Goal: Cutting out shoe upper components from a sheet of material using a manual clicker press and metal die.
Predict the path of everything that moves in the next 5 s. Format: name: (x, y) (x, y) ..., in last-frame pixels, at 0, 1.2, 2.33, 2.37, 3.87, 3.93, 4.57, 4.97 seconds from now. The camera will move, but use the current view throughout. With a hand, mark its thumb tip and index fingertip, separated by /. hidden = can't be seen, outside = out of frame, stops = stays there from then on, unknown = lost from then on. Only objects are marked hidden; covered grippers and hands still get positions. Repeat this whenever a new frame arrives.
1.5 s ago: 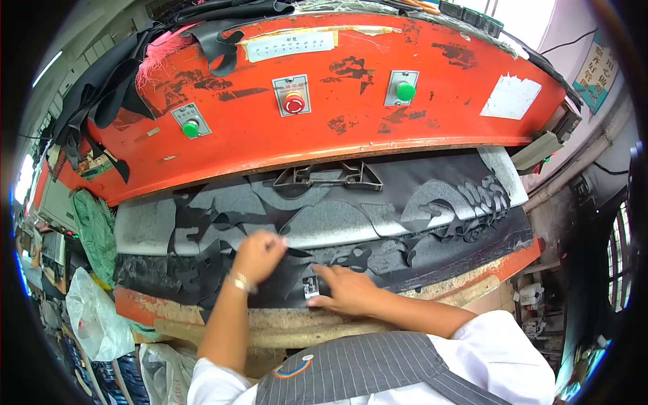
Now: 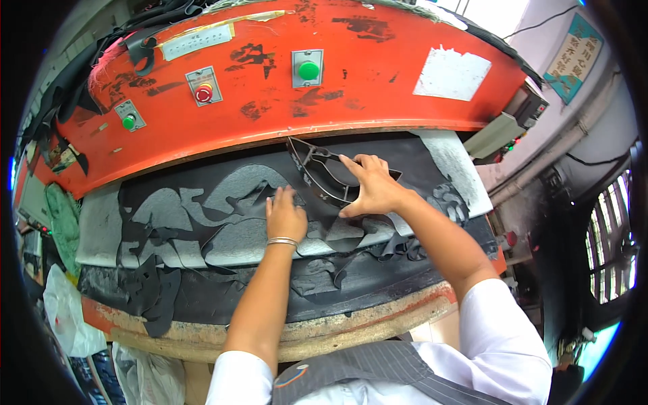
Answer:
large curved metal cutting die: (334, 174) (333, 179) hidden hidden (369, 172) (362, 171) (366, 170) (370, 170)
left hand: (296, 207)/(292, 190) (305, 214)/(300, 203) (330, 324)/(321, 318) (337, 326)/(327, 319) (328, 242)/(320, 223) (326, 242)/(319, 223) (306, 195)/(301, 191) (307, 195)/(302, 192)
right hand: (346, 216)/(346, 156) (359, 204)/(367, 189) (364, 328)/(362, 306) (368, 328)/(365, 307) (394, 153)/(396, 152) (388, 157)/(391, 156) (400, 194)/(400, 162) (400, 196)/(401, 165)

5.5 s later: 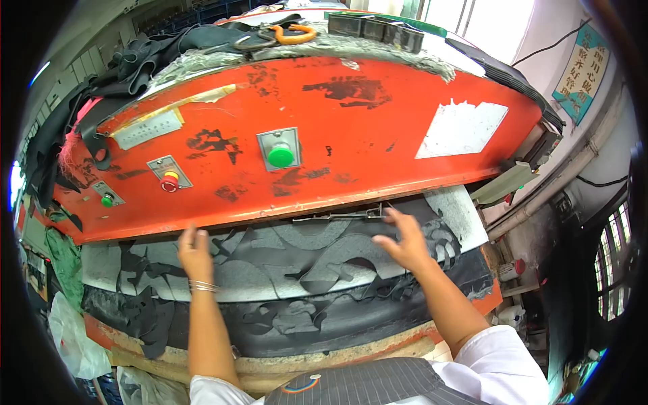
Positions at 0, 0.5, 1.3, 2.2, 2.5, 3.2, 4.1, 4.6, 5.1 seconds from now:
large curved metal cutting die: (342, 214) hidden hidden (342, 216) (387, 197) (390, 194) (391, 194) (392, 196) (401, 210)
left hand: (200, 230)/(190, 220) (128, 242)/(120, 230) (309, 328)/(295, 335) (349, 285)/(338, 264) (353, 282)/(342, 262) (352, 282)/(341, 262) (325, 280)/(315, 259) (321, 285)/(310, 263) (308, 289)/(292, 261)
right hand: (370, 240)/(383, 206) (278, 228)/(289, 207) (331, 344)/(327, 333) (358, 241)/(363, 205) (386, 220)/(406, 195) (380, 211)/(403, 191) (386, 250)/(396, 212) (385, 252)/(393, 213) (421, 247)/(438, 207)

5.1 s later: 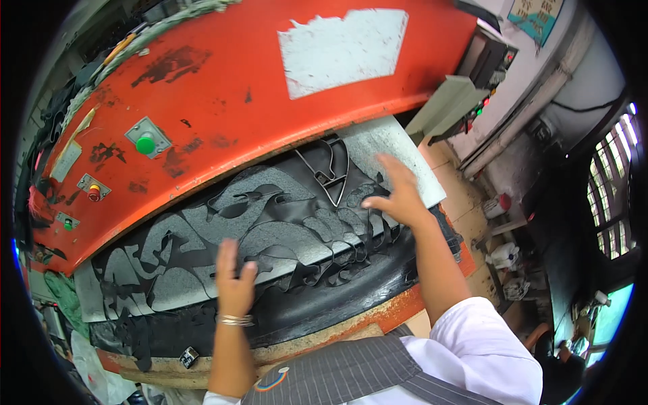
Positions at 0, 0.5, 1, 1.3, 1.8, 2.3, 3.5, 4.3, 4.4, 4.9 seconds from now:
large curved metal cutting die: (326, 168) (326, 168) (326, 168) (326, 168) (326, 168) (332, 163) (362, 337) (290, 362) (269, 372) (269, 362)
bunch of black cut shoe pieces: hidden hidden hidden hidden hidden hidden (335, 345) (269, 378) (242, 393) outside
left hand: (249, 269)/(229, 244) (99, 239)/(87, 253) (197, 299)/(198, 298) (254, 311)/(249, 313) (277, 348)/(272, 353) (289, 360)/(283, 367) (379, 329)/(383, 321) (270, 384)/(270, 369) (242, 399)/(246, 388) outside/(189, 399)
right hand: (362, 208)/(377, 160) (187, 188)/(203, 158) (242, 300)/(248, 275) (283, 319)/(275, 302) (306, 238)/(323, 210) (336, 194)/(356, 163) (405, 361)/(383, 334) (313, 395)/(301, 376) (296, 398)/(283, 380) (297, 389)/(294, 374)

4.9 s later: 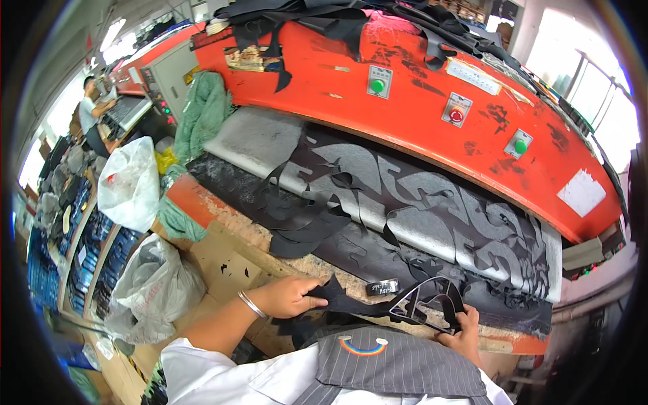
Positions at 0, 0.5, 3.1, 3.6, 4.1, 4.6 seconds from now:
large curved metal cutting die: (429, 304) (501, 309) hidden (447, 257) stops
small metal cutting die: (382, 288) (382, 288) (422, 257) (382, 246) (442, 189) (442, 188)
bunch of black cut shoe pieces: (332, 300) (273, 222) hidden hidden hidden hidden
left hand: (326, 302)/(328, 287) (280, 221)/(284, 214) outside/(270, 404) (344, 231)/(343, 213) (352, 231)/(355, 210) (353, 231)/(358, 214)
right hand: (437, 337)/(451, 320) (482, 339)/(487, 333) (414, 250)/(410, 244) (381, 257)/(379, 240) (441, 200)/(448, 187) (442, 203)/(450, 188)

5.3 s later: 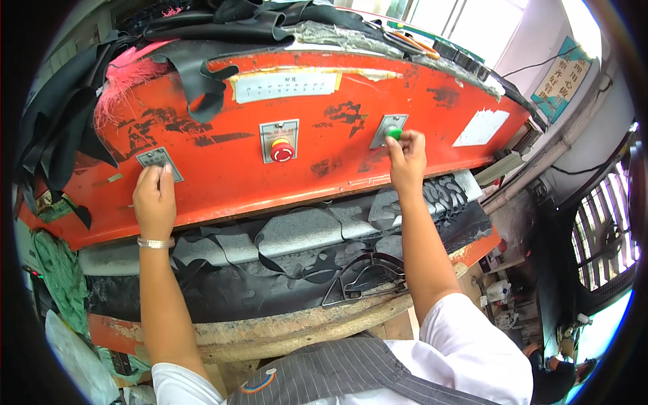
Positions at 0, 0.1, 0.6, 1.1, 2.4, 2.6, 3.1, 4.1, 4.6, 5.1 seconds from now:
small metal cutting die: hidden hidden hidden (320, 198) hidden hidden (351, 187) (399, 181) (405, 179) (410, 176)
left hand: (166, 173)/(165, 187) (187, 213)/(181, 229) (270, 338)/(268, 336) (266, 333)/(262, 336) (231, 281)/(226, 290) (276, 329)/(273, 326) (276, 327)/(272, 327) (258, 325)/(255, 329) (183, 204)/(161, 195) (286, 307)/(284, 308)
right hand: (387, 143)/(397, 141) (370, 183)/(380, 179) (297, 253)/(306, 241) (324, 207)/(329, 191) (337, 244)/(345, 236) (299, 305)/(303, 295) (347, 199)/(356, 180) (403, 191)/(404, 173) (387, 165)/(397, 144) (376, 228)/(382, 219)

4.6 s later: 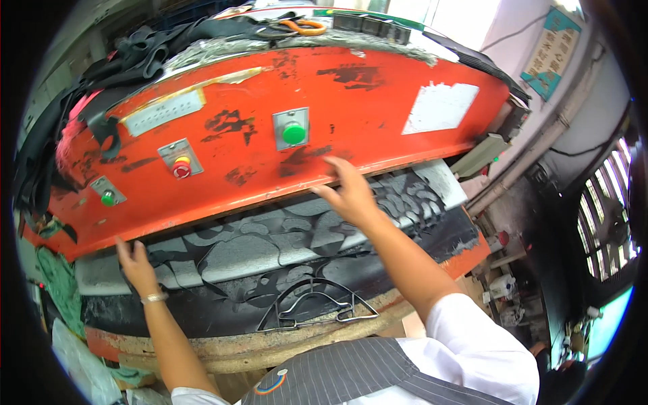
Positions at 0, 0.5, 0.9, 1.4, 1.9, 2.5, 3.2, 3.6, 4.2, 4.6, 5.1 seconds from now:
small metal cutting die: (363, 189) (369, 188) (375, 188) (384, 194) (373, 182) (379, 181) (387, 180) (375, 172) (381, 176) (398, 187) (398, 187)
left hand: (135, 241)/(118, 235) (229, 336)/(229, 337) (255, 342)/(253, 344) (263, 365)/(261, 370) (255, 363)/(252, 373) (115, 246)/(102, 232) (270, 370)/(267, 371) (268, 372)/(263, 373) (268, 371)/(263, 376) (118, 236)/(102, 228) (239, 356)/(236, 361)
right hand: (317, 185)/(330, 158) (308, 260)/(316, 249) (351, 202)/(363, 189) (375, 204)/(384, 193) (371, 196)/(379, 178) (276, 170)/(295, 158) (370, 180)/(380, 183) (376, 172)/(381, 171) (379, 185)/(387, 171) (306, 170)/(323, 148) (322, 204)/(331, 200)

